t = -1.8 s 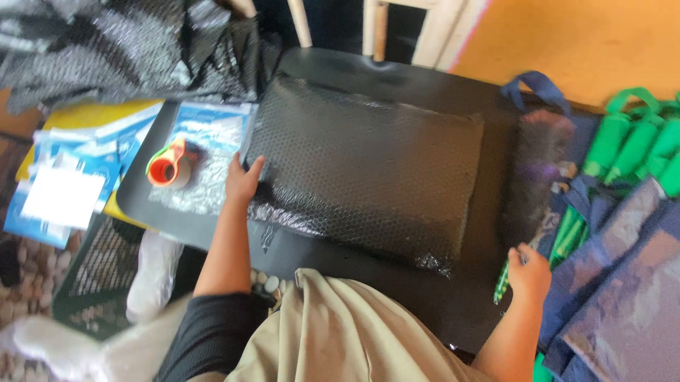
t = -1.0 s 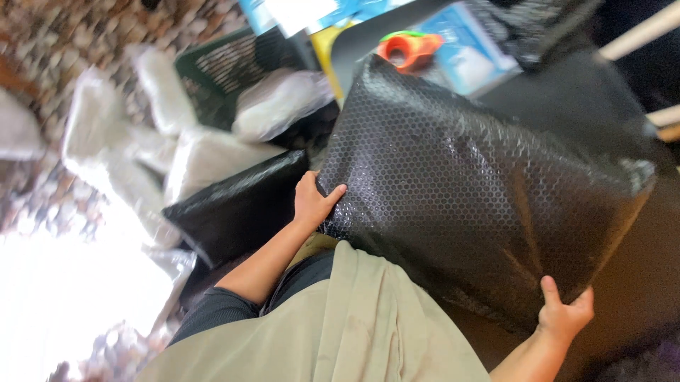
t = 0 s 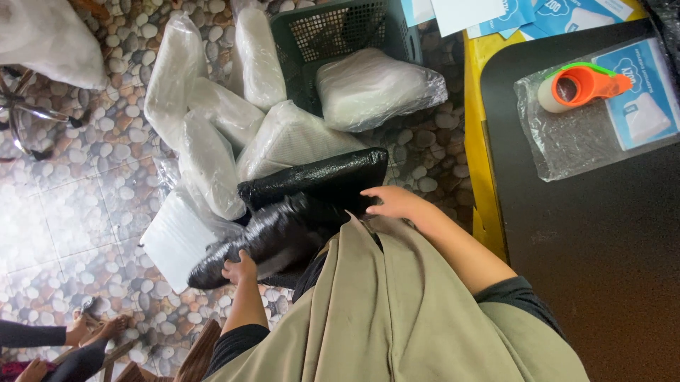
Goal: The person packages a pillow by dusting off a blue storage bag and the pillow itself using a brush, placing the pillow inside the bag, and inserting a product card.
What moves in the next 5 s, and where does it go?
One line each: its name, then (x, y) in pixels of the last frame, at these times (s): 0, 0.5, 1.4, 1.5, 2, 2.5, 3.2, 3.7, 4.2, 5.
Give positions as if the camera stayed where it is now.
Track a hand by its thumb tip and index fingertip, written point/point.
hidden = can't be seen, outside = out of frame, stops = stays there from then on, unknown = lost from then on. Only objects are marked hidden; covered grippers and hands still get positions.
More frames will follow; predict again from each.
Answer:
black bubble-wrapped package: (266, 242) (323, 211) hidden hidden hidden hidden hidden hidden hidden hidden
blue storage bag with clear window: outside outside outside outside outside outside outside outside outside (646, 295)
left hand: (242, 250)/(228, 262) (337, 161)/(331, 157) (525, 273)/(521, 261) (540, 284)/(534, 272) outside outside (616, 304)/(589, 338) (606, 381)/(646, 324) outside (559, 256)/(577, 206)
right hand: (367, 210)/(363, 193) (492, 255)/(500, 243) outside outside outside outside outside/(632, 374) (606, 355)/(610, 346) outside outside

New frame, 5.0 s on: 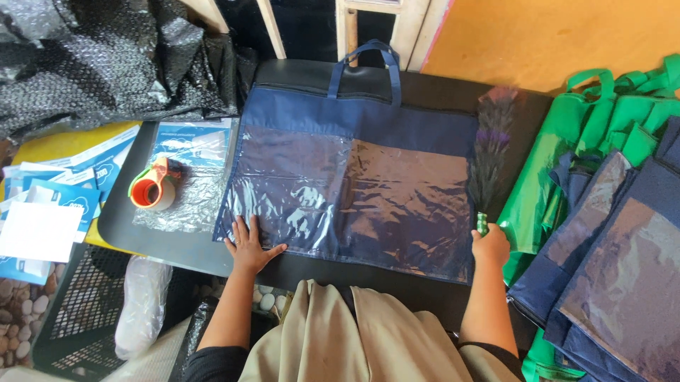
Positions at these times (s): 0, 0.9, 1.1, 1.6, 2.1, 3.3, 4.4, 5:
feather duster with green handle: (490, 157) (306, 148) (292, 213) (290, 226) (323, 243) (367, 193) (428, 214) (450, 189)
left hand: (286, 244)/(253, 215) (271, 256)/(242, 227) (275, 257)/(245, 227) (277, 259)/(249, 239) (269, 252)/(253, 211) (274, 247)/(252, 210) (274, 246)/(252, 210) (269, 229)/(251, 213)
right hand: (473, 230)/(488, 224) (354, 195)/(354, 189) (361, 226)/(359, 218) (365, 227)/(359, 220) (397, 247)/(392, 242) (428, 236)/(424, 229) (473, 283)/(472, 273) (485, 265)/(484, 256)

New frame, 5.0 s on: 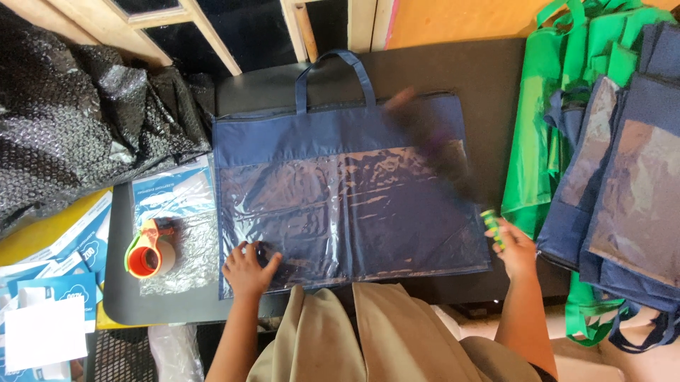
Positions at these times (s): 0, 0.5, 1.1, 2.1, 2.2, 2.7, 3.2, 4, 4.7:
feather duster with green handle: (446, 159) (594, 154) (594, 154) (594, 154) (594, 154) (599, 149) (512, 104) (292, 178) (301, 211)
blue storage bag with clear window: (348, 193) (352, 194) (340, 127) (349, 162) (347, 165) (350, 182) stops
left hand: (281, 256)/(257, 244) (240, 175)/(216, 177) (201, 124)/(200, 120) (232, 242)/(230, 241) (234, 247)/(231, 246) (245, 276)/(223, 268) (281, 262)/(248, 243) stops
right hand: (503, 225)/(500, 217) (526, 188)/(540, 173) (484, 97)/(496, 92) (471, 220)/(482, 197) (501, 217)/(527, 205) (555, 223)/(581, 235) (496, 204)/(506, 192) (364, 206)/(358, 195) (370, 213)/(363, 206)

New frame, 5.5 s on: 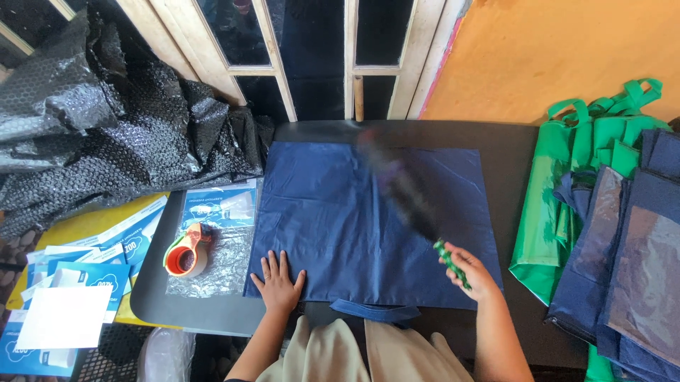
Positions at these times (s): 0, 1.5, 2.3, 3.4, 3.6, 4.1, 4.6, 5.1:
feather duster with green handle: (409, 202) (491, 223) (425, 266) (603, 218) (598, 224) stops
blue storage bag with clear window: (374, 223) (374, 223) (374, 223) (374, 223) (374, 223) (365, 223) (392, 186) (342, 179)
left hand: (303, 272)/(283, 252) (303, 272)/(281, 252) (303, 272)/(280, 252) (304, 272)/(281, 252) (302, 271)/(280, 252) (385, 266)/(385, 248) (420, 259)/(428, 257) (273, 249)/(270, 240)
right hand: (451, 253)/(445, 244) (514, 280)/(509, 272) (496, 308)/(487, 300) (542, 278)/(565, 267) (476, 281)/(504, 277) (383, 258)/(391, 228) (448, 229)/(472, 217) (415, 267)/(405, 258)

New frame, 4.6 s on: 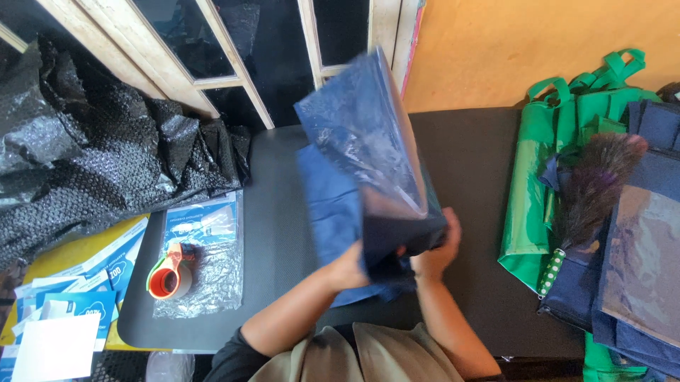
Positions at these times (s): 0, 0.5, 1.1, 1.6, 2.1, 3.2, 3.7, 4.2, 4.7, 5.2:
blue storage bag with clear window: (367, 186) (318, 181) (363, 216) (378, 226) (389, 286) stops
white pillow in clear plastic: (170, 368) (170, 368) (170, 368) (170, 368) (170, 368) (170, 368) outside outside (68, 276) (371, 200)
left hand: (393, 262)/(401, 258) (254, 261)/(250, 251) (282, 274)/(262, 274) (286, 302)/(269, 302) (297, 318)/(287, 314) outside outside outside outside (221, 220)/(230, 212)
right hand: (424, 225)/(448, 211) (398, 266)/(386, 258) (404, 284)/(401, 268) (406, 308)/(420, 272) (417, 311)/(421, 276) outside outside outside/(89, 349) (209, 276)/(226, 227) (352, 277)/(341, 271)

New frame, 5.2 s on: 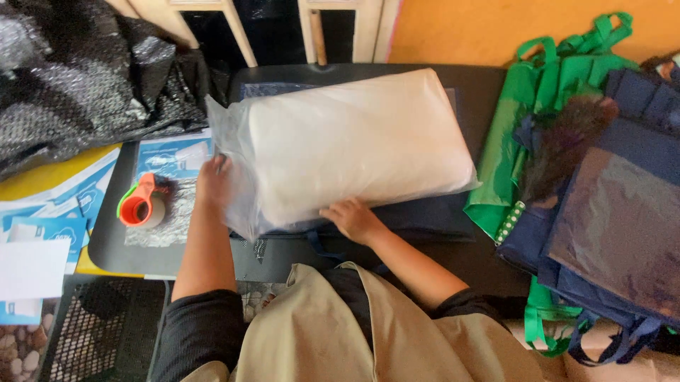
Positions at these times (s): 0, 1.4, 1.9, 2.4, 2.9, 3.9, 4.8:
feather duster with green handle: (552, 161) (520, 113) (326, 142) (322, 166) (324, 146) (379, 176) (422, 155)
left hand: (206, 160)/(215, 153) (280, 191)/(252, 194) (272, 204)/(251, 204) (271, 211)/(258, 204) (275, 200)/(254, 199) (304, 175)/(286, 154) (301, 174)/(285, 156)
right hand: (332, 220)/(322, 213) (490, 194)/(496, 185) (401, 165)/(393, 161) (401, 175)/(396, 165) (400, 170)/(395, 160) (461, 198)/(453, 189) (508, 209)/(501, 194)

